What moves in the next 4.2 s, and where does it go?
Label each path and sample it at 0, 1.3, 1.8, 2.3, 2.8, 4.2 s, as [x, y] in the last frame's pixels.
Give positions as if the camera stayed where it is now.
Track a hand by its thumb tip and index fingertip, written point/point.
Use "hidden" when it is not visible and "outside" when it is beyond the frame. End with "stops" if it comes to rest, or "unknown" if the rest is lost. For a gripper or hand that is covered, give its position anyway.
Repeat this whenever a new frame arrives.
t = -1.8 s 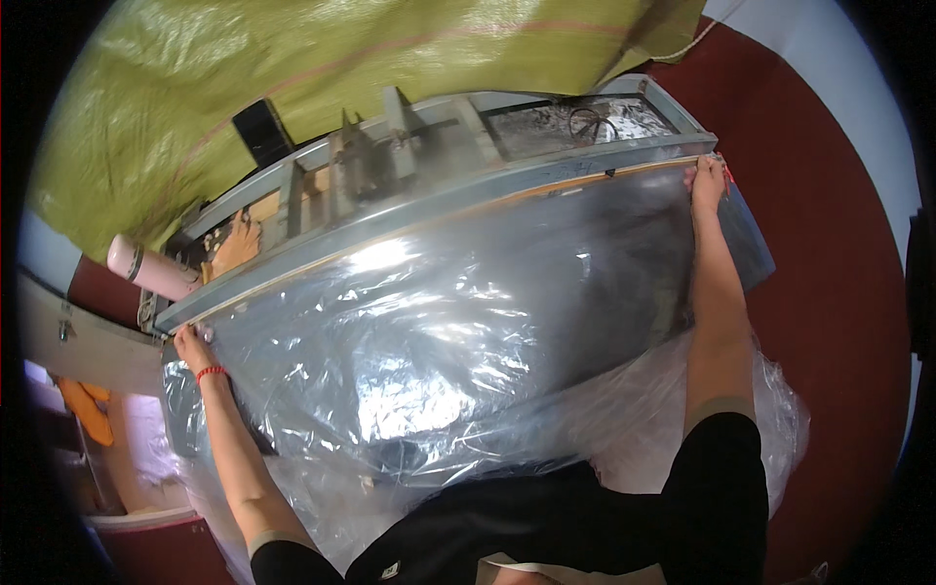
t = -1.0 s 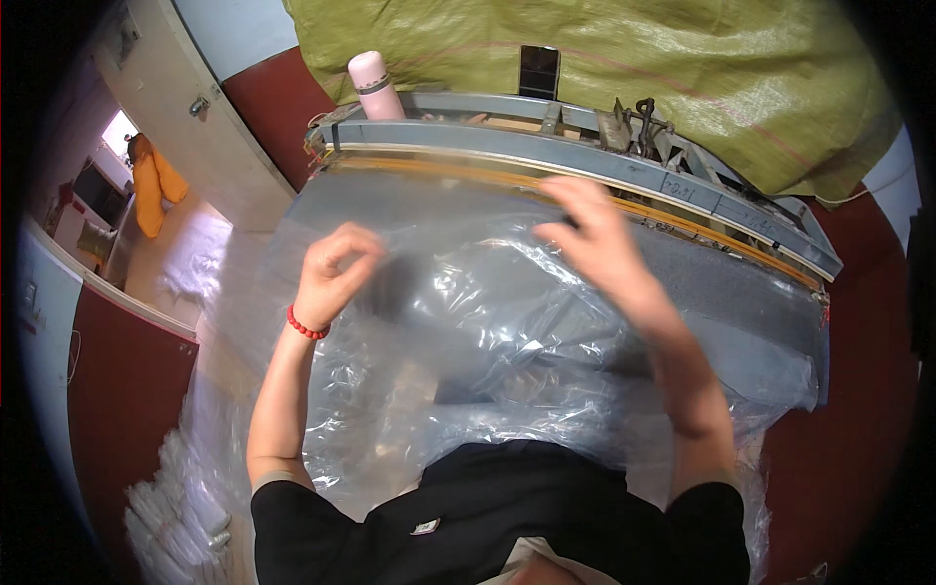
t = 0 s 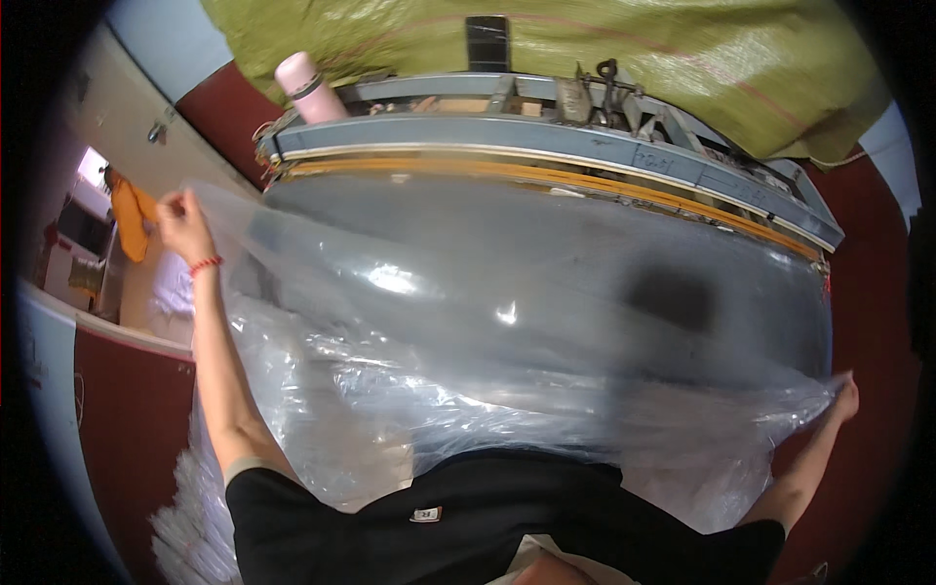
large clear plastic sheet: [468, 366] [673, 392] [598, 385] [511, 339] [507, 333] [577, 301]
left hand: [202, 202]/[199, 196] [780, 368]/[778, 363] [441, 405]/[463, 393] [297, 201]/[295, 203] [352, 204]/[346, 202] [283, 177]/[286, 179]
right hand: [851, 371]/[846, 376] [826, 332]/[825, 334] [829, 332]/[832, 335] [827, 326]/[829, 331] [847, 360]/[843, 357] [819, 255]/[818, 259]

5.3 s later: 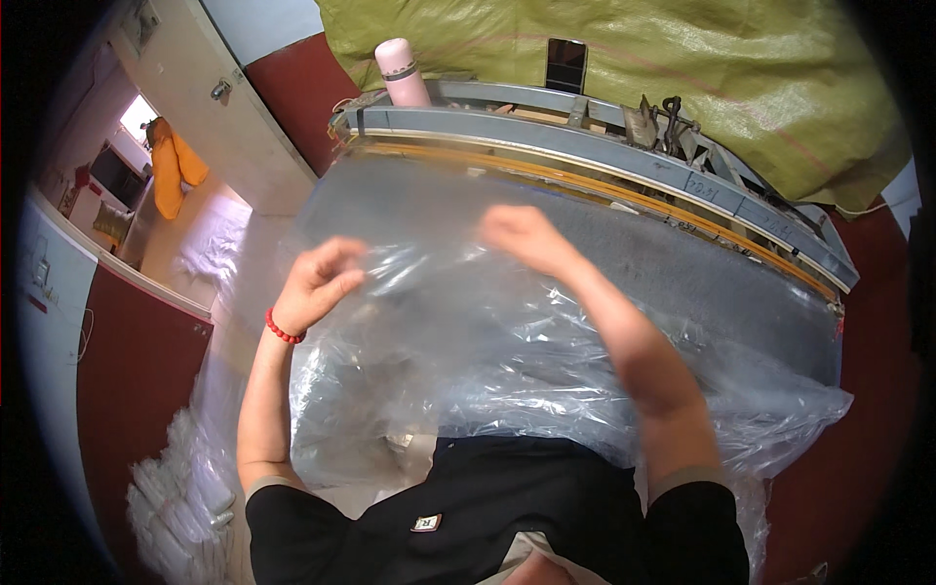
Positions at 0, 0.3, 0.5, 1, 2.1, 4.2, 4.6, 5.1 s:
large clear plastic sheet: [505, 358] [542, 378] [559, 407] [632, 352] [665, 411] [623, 315] [625, 314] [621, 323]
left hand: [362, 278]/[365, 269] [403, 377]/[406, 377] [362, 348]/[364, 346] [321, 171]/[311, 163] [804, 398]/[806, 400] [419, 152]/[420, 163] [410, 151]/[412, 158] [417, 169]/[418, 183]
right hand: [488, 240]/[491, 239] [763, 294]/[763, 293] [852, 384]/[850, 383] [832, 365]/[832, 370] [832, 364]/[832, 372] [815, 288]/[813, 292] [816, 288]/[817, 293] [822, 304]/[822, 307]

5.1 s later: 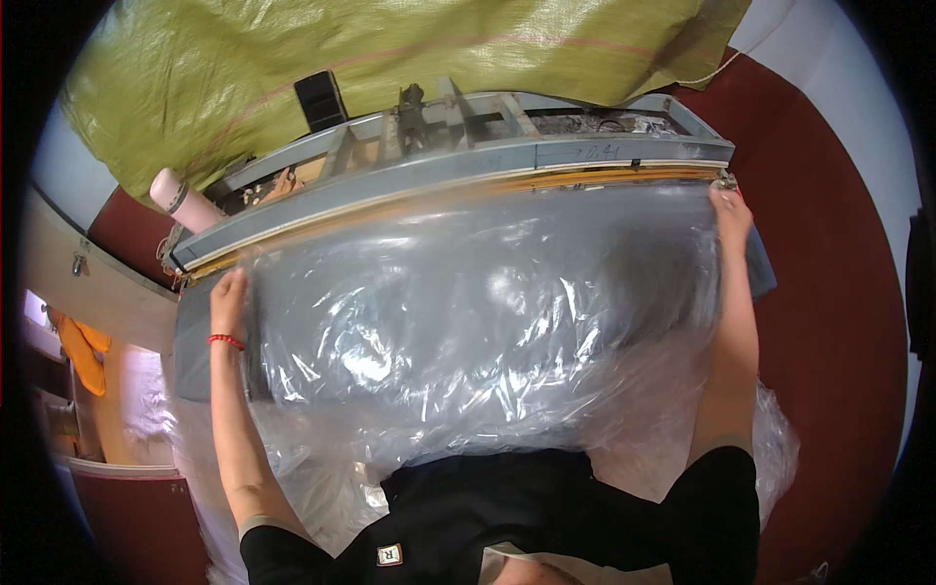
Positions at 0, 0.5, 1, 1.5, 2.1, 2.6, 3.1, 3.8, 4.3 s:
large clear plastic sheet: [475, 329] [458, 380] [420, 406] [412, 354] [408, 358] [465, 342] [581, 351] [534, 361] [463, 353]
left hand: [239, 270]/[247, 282] [388, 285]/[393, 293] [385, 310]/[378, 311] [274, 374]/[269, 362] [239, 354]/[217, 337] [238, 314]/[228, 299] [688, 308]/[688, 304] [394, 458]/[417, 442] [291, 395]/[291, 367]
right hand: [713, 191]/[716, 194] [631, 207]/[628, 179] [417, 308]/[410, 310] [704, 195]/[701, 190] [760, 234]/[765, 240] [758, 241]/[758, 234] [763, 234]/[759, 240] stops

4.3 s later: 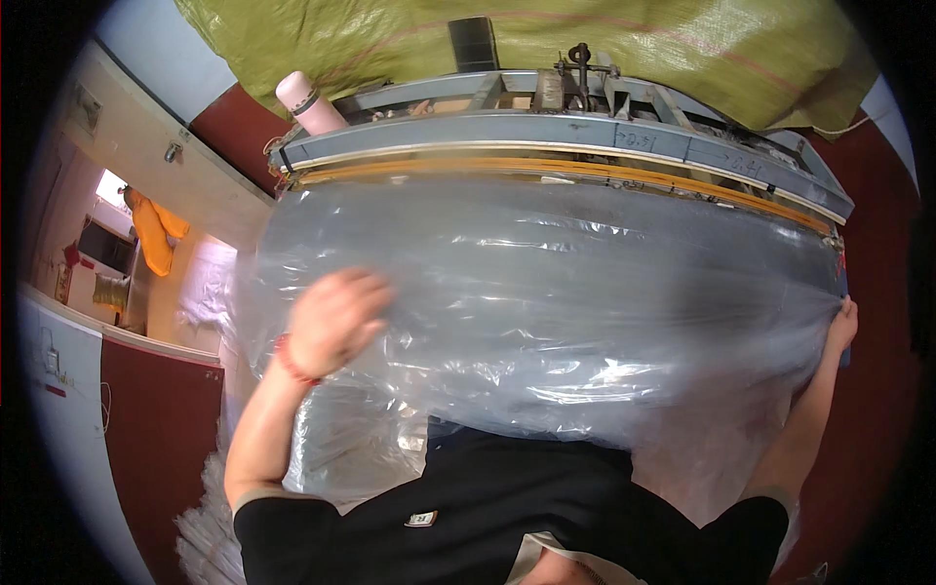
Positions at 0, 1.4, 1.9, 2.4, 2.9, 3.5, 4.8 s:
large clear plastic sheet: [541, 329] [563, 328] [586, 292] [578, 299] [501, 306] [528, 358] [548, 333]
left hand: [373, 321]/[383, 292] [404, 187]/[403, 185] [340, 169]/[344, 177] [339, 172]/[342, 175] [288, 210]/[281, 206] [334, 339]/[347, 338] [416, 225]/[419, 229]
right hand: [848, 297]/[846, 301] [874, 335]/[870, 329] [814, 219]/[812, 226] [829, 236]/[830, 236] [564, 200]/[570, 199] [817, 302]/[817, 308] [819, 305]/[820, 312]

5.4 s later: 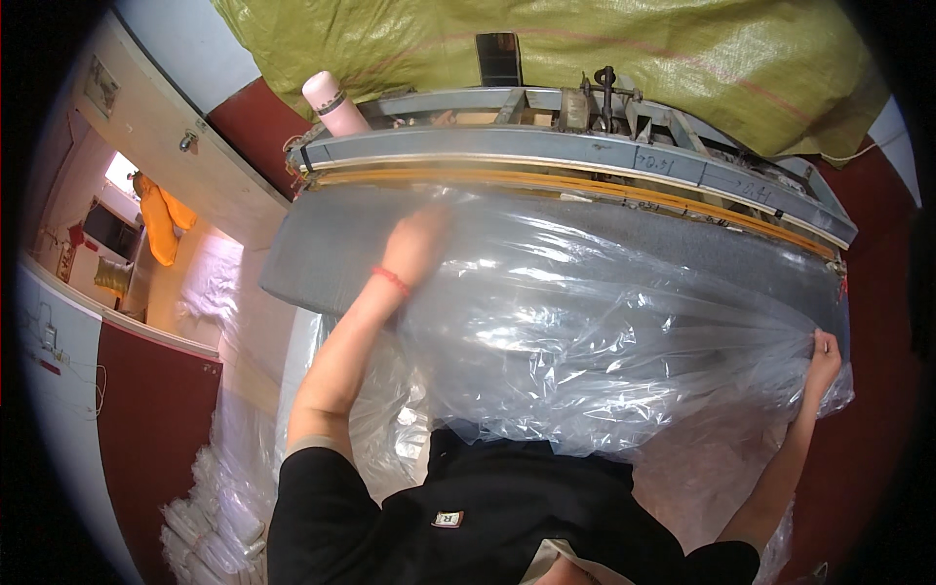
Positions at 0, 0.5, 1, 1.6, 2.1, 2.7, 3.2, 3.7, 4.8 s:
large clear plastic sheet: [570, 336] [577, 336] [574, 308] [570, 311] [557, 346] [517, 343] [496, 345] [450, 356] [408, 338]
left hand: [445, 232]/[449, 218] [448, 201]/[440, 198] [371, 174]/[376, 181] [352, 192]/[357, 189] [404, 241]/[402, 241] [513, 325]/[508, 289] [451, 288]/[439, 261] [250, 309]/[250, 310] [277, 313]/[277, 309]
right hand: [823, 330]/[822, 337] [832, 338]/[829, 342] [794, 236]/[792, 239] [800, 241]/[802, 241] [782, 395]/[784, 408] [589, 260]/[597, 237] [557, 188]/[550, 188] [819, 260]/[817, 259] [862, 300]/[866, 310]

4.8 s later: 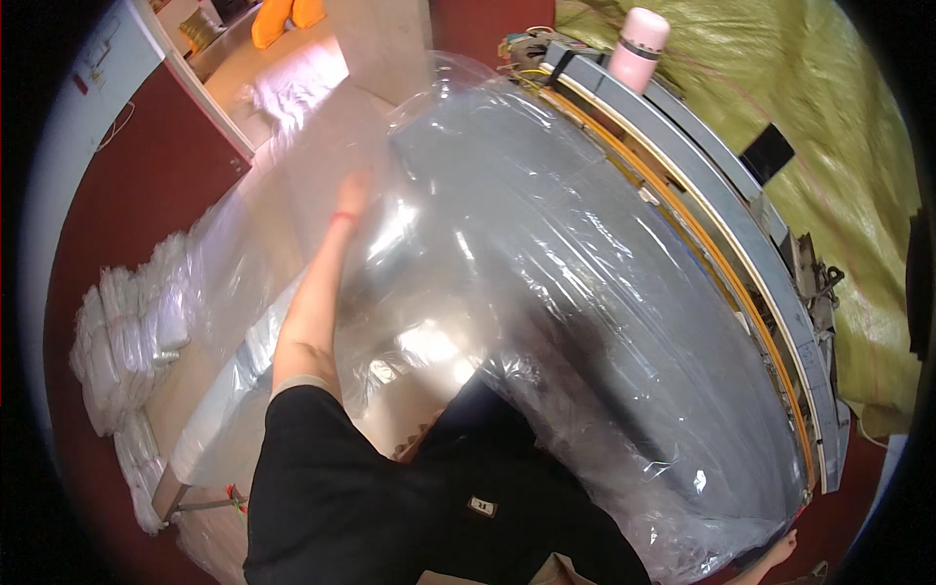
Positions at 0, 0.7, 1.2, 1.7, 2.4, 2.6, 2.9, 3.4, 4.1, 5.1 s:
large clear plastic sheet: [505, 307] [485, 367] [497, 412] [557, 306] [684, 462] [693, 469] [712, 479] [703, 482] [688, 493] [623, 396]
left hand: [368, 174]/[368, 169] [335, 213]/[342, 215] [368, 222]/[370, 205] [258, 321]/[252, 299] [751, 417]/[786, 379] [757, 427]/[755, 409] [779, 410]/[775, 407] [762, 408]/[763, 408] [698, 382]/[695, 377] [492, 171]/[500, 140]
right hand: [797, 526]/[793, 535] [731, 333]/[733, 314] [714, 450]/[713, 433] [750, 380]/[748, 362] [697, 473]/[700, 471] [731, 484]/[736, 480] [787, 495]/[775, 466] [775, 455]/[772, 450] [771, 518]/[769, 523] [780, 517]/[778, 520]

